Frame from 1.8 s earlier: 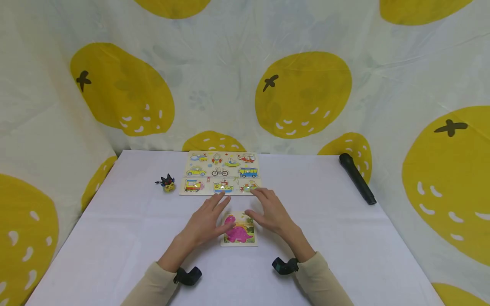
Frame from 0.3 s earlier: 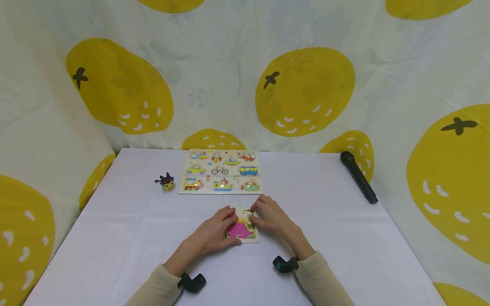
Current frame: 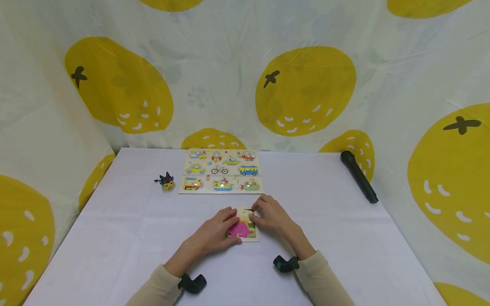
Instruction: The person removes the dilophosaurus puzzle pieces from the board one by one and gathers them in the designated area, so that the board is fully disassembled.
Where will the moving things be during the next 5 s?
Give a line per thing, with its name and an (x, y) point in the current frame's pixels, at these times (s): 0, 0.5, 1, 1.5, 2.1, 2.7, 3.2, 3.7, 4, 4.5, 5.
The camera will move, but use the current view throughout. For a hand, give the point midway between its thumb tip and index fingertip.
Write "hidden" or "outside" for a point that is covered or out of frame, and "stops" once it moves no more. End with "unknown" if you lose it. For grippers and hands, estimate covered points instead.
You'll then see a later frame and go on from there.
cream puzzle piece with dark green corner: (249, 212) (249, 212) (249, 212) (249, 212) (248, 214) (248, 212) (247, 213) (255, 206) (265, 198) (285, 192) (300, 191)
right hand: (256, 216) (256, 217) (256, 216) (256, 214) (258, 210) (256, 211) (256, 213) (263, 204) (274, 196) (294, 189) (309, 189)

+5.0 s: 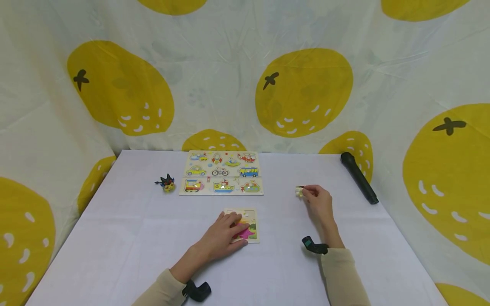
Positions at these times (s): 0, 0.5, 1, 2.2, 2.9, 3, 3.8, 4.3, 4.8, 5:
right hand: (310, 190) (316, 192) (316, 193) (295, 189) (267, 198) (264, 200) (251, 216) stops

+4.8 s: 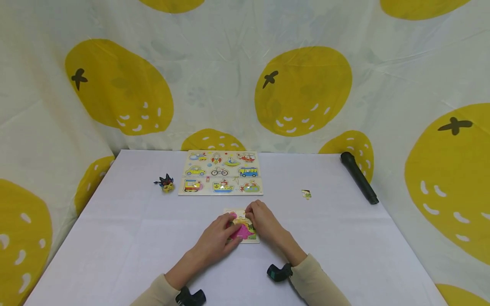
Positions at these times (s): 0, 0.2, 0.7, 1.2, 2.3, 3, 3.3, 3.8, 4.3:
cream puzzle piece with pink tab: (240, 214) (240, 214) (240, 214) (240, 213) (254, 203) (266, 196) (271, 193) (282, 192) (290, 192)
right hand: (251, 216) (251, 215) (247, 215) (248, 214) (263, 201) (276, 195) (282, 192) (293, 191) (301, 191)

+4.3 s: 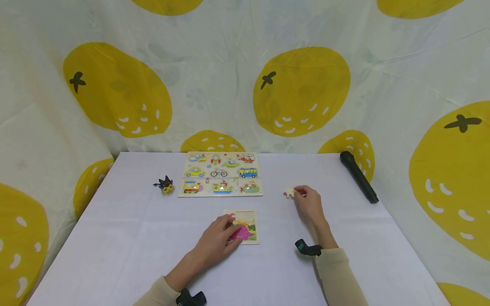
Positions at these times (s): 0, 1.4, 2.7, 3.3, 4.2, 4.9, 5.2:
right hand: (301, 192) (302, 195) (276, 193) (260, 201) (242, 218) (238, 221) (238, 221)

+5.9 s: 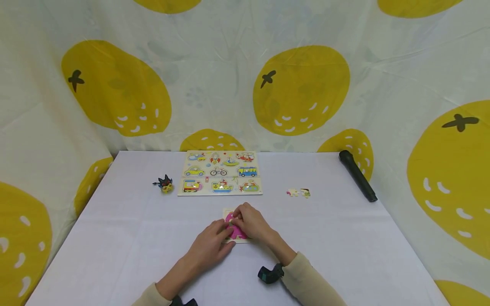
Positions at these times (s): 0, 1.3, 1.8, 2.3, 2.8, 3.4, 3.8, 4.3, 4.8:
puzzle piece with pink dinosaur head: (229, 215) (230, 215) (230, 215) (229, 215) (230, 214) (241, 205) (247, 200) (262, 193) (276, 191)
right hand: (237, 220) (238, 217) (238, 217) (237, 215) (236, 214) (244, 204) (253, 197) (268, 191) (284, 190)

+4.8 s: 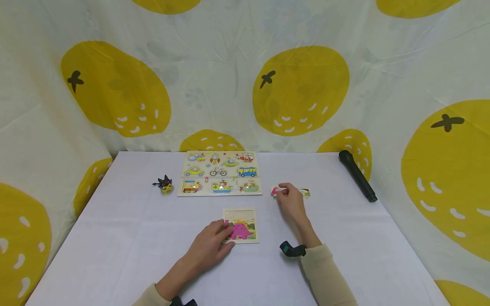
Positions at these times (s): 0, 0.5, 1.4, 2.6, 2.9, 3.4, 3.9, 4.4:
right hand: (284, 190) (289, 192) (287, 196) (276, 196) (269, 202) (257, 215) (255, 225) (256, 225)

